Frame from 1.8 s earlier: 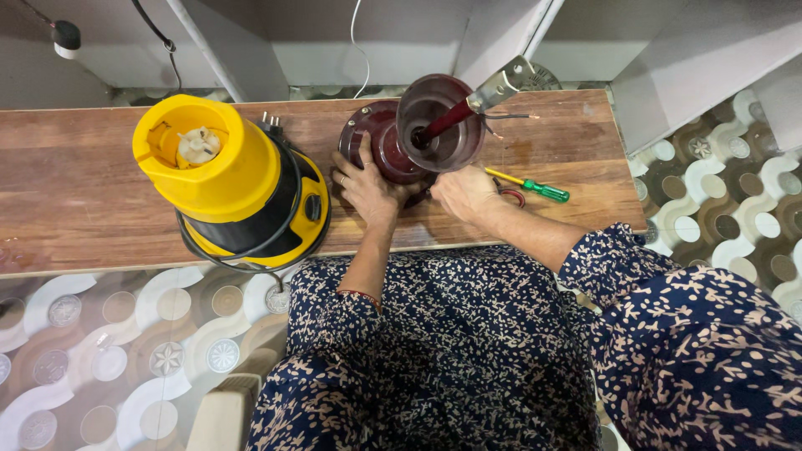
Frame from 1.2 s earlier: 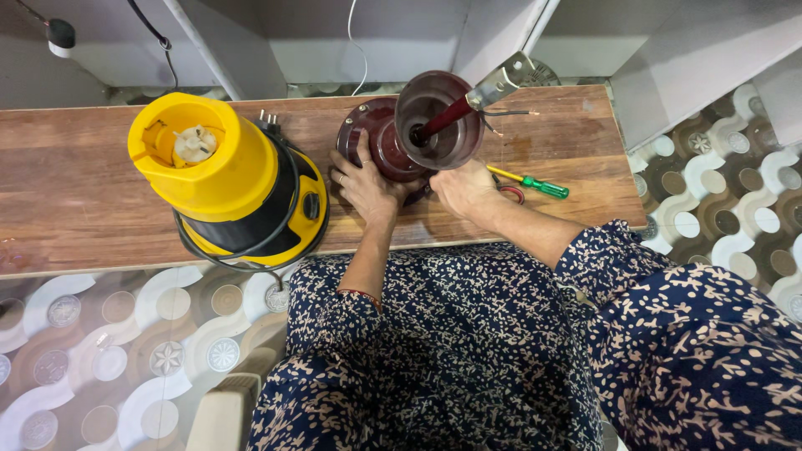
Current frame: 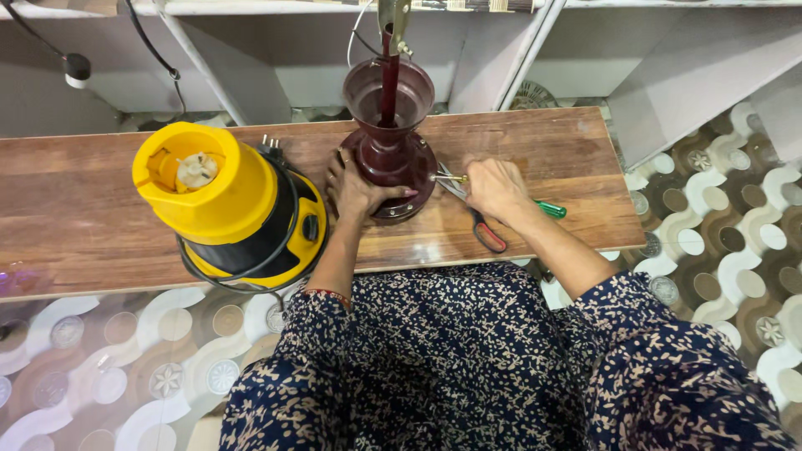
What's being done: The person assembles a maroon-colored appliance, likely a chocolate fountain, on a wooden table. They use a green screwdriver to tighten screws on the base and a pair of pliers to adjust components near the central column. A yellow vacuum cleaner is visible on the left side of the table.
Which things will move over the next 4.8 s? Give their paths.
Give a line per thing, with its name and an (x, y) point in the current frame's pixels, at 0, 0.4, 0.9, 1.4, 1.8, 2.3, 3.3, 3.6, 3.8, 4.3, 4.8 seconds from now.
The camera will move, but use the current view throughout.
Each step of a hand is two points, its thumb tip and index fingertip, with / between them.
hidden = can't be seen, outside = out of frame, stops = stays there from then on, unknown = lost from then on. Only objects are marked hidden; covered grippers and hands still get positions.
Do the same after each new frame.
maroon ceiling fan motor with rod and canopy: (387, 148) (391, 148) (392, 149) (391, 149) (391, 151) (390, 152) (389, 151) (394, 150) (395, 150) (403, 155) (404, 158)
small tester screwdriver with dark handle: (461, 179) (461, 182) (450, 183) (446, 185) (441, 187) (442, 188) (438, 188) hidden hidden hidden hidden
right hand: (475, 192)/(476, 176) (465, 181)/(466, 176) (457, 175)/(455, 176) (453, 178)/(446, 173) (447, 179)/(446, 179) (447, 179)/(448, 180) (441, 179)/(444, 181) (440, 187)/(445, 185) (448, 199)/(451, 192) (459, 210)/(459, 201) (458, 212)/(459, 205)

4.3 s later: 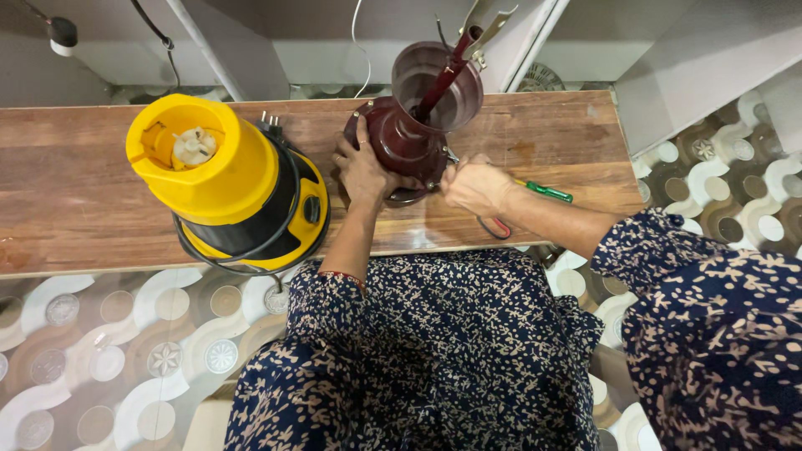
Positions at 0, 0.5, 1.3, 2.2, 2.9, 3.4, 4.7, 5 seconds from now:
maroon ceiling fan motor with rod and canopy: (410, 133) (411, 136) (405, 130) (412, 139) (411, 139) (413, 140) (408, 140) (387, 125)
left hand: (416, 187)/(358, 115) (418, 190)/(358, 119) (422, 184)/(352, 123) (421, 187)/(356, 125) (424, 187)/(354, 126) (423, 188)/(354, 127) (423, 188)/(353, 133) (414, 178)/(344, 127)
right hand: (465, 193)/(466, 183) (464, 195)/(465, 187) (463, 174)/(462, 164) (459, 192)/(466, 190) (457, 188)/(464, 189) (456, 179)/(459, 184) stops

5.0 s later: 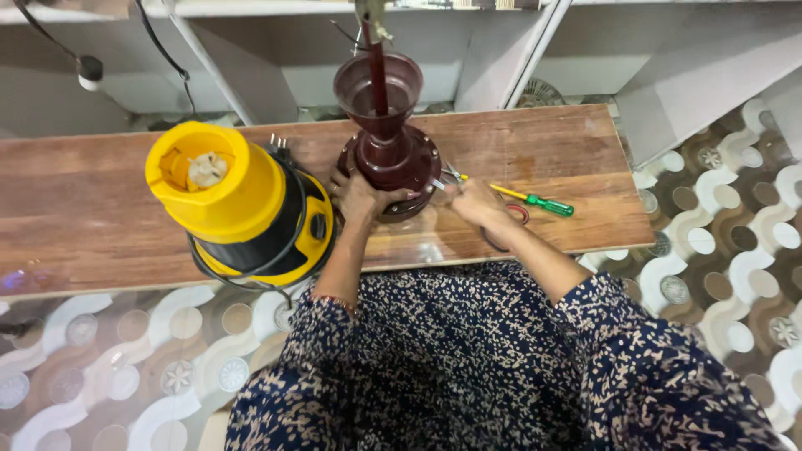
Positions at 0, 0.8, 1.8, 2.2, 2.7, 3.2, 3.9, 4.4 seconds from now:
maroon ceiling fan motor with rod and canopy: (385, 145) (387, 139) (386, 130) (395, 142) (409, 123) (403, 107) (397, 118) (396, 123)
small tester screwdriver with dark handle: (446, 189) (461, 196) hidden hidden hidden (491, 193) stops
left hand: (412, 196)/(343, 147) (403, 136)/(374, 98) (402, 101)/(396, 114) (407, 103)/(406, 101) (449, 41)/(441, 23) (409, 29)/(392, 14) (418, 49)/(402, 32) (417, 52)/(401, 32)
right hand: (450, 191)/(456, 199) (451, 203)/(465, 201) (476, 179)/(492, 175) (477, 186)/(498, 176) (478, 133)/(448, 135) (489, 193)/(460, 197) (531, 166)/(493, 168) (496, 159)/(437, 154)

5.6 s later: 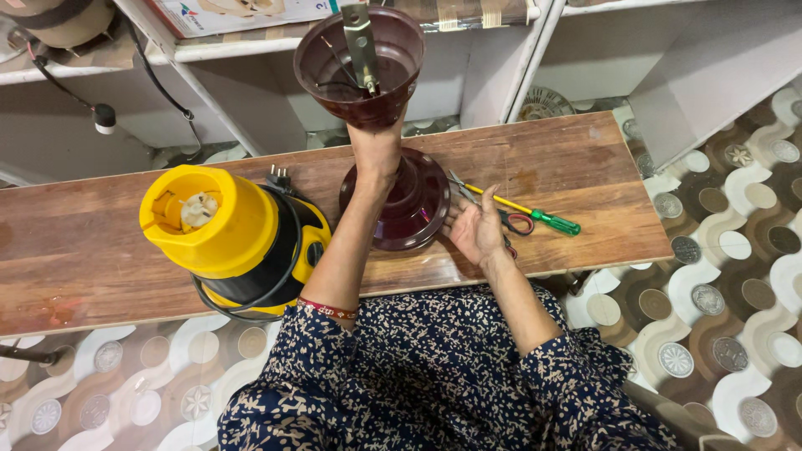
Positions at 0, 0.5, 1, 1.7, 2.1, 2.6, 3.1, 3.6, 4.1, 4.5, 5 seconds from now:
maroon ceiling fan motor with rod and canopy: (388, 163) (388, 170) (380, 172) (389, 168) (387, 164) (388, 164) (387, 169) (390, 174) (393, 177) stops
left hand: (405, 101)/(392, 86) (407, 115)/(398, 103) (398, 107)/(397, 106) (402, 111)/(392, 99) (402, 107)/(390, 100) (402, 110)/(395, 111) (404, 116)/(394, 109) (404, 127)/(398, 125) (425, 139)/(408, 123) (424, 223)/(358, 174) (429, 239)/(346, 180)
right hand: (499, 185)/(436, 192) (436, 159)/(418, 160) (441, 224)/(417, 215) (502, 185)/(445, 191) (500, 186)/(438, 193) (500, 184)/(438, 192) (499, 184)/(439, 193) (495, 187)/(439, 196) (486, 186)/(458, 201) (485, 213)/(493, 208) (483, 235)/(499, 227)

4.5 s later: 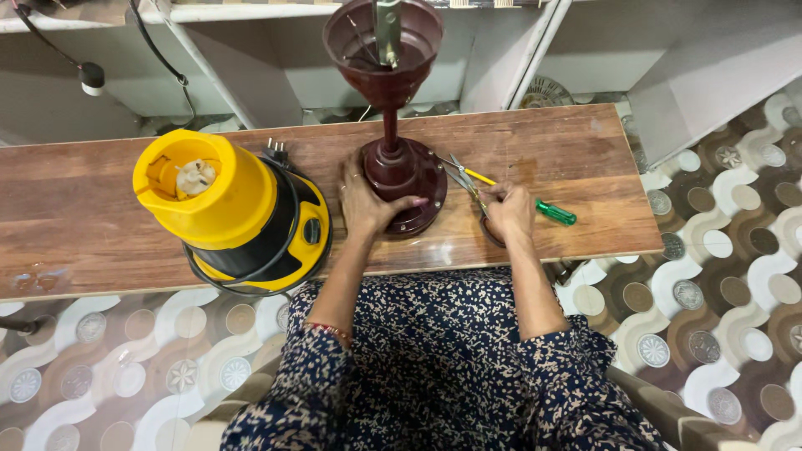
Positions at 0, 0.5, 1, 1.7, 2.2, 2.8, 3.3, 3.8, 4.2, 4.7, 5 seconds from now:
maroon ceiling fan motor with rod and canopy: (393, 153) (393, 157) (393, 162) (392, 164) (397, 168) (402, 174) (416, 170) (406, 173) (402, 175) (391, 164) (395, 167)
small tester screwdriver with dark handle: (482, 204) (481, 202) (477, 214) (458, 206) (435, 208) hidden hidden (435, 218) (443, 213) (454, 205) (439, 210)
left hand: (420, 202)/(355, 148) (424, 219)/(341, 153) (426, 221)/(348, 169) (427, 218)/(353, 170) (430, 217)/(355, 170) (428, 223)/(364, 161) (426, 220)/(382, 147) (419, 222)/(373, 153) (418, 225)/(378, 154) (420, 216)/(362, 153) (423, 215)/(366, 154)
right hand: (481, 195)/(489, 191) (478, 218)/(495, 210) (482, 206)/(489, 190) (471, 184)/(476, 178) (454, 185)/(461, 179) (465, 155)/(455, 162) (495, 166)/(482, 185) (482, 161)/(477, 191) (456, 168)/(468, 196) (489, 145)/(488, 155) (481, 143)/(466, 162)

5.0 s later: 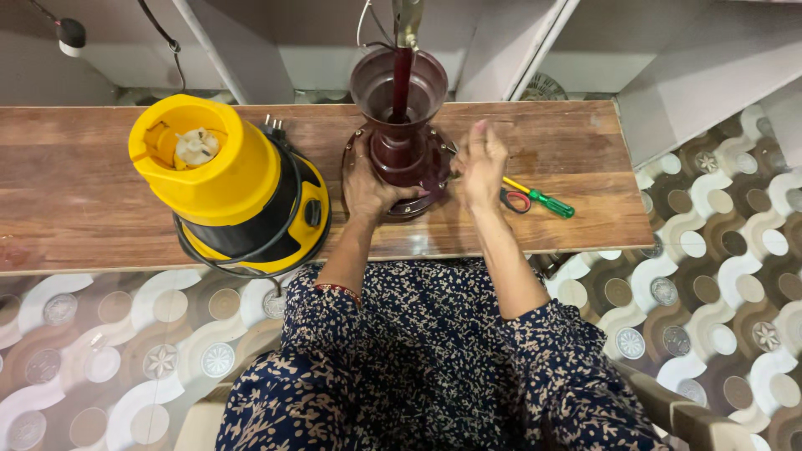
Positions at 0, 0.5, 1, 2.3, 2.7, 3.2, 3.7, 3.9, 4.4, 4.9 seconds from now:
small tester screwdriver with dark handle: (456, 175) (465, 162) (453, 169) (467, 173) (488, 195) stops
green-handled screwdriver with yellow shaft: (533, 193) (533, 193) (533, 193) (533, 193) (533, 193) (530, 191) (560, 102) (521, 113) (494, 121) (483, 123)
right hand: (485, 124)/(469, 143) (479, 126)/(468, 150) (465, 176)/(465, 169) (478, 185)/(466, 171) (485, 206)/(483, 191) (536, 214)/(546, 195) (589, 75)/(589, 63) (553, 81)/(552, 67) (528, 87)/(525, 74) (491, 87)/(523, 74)

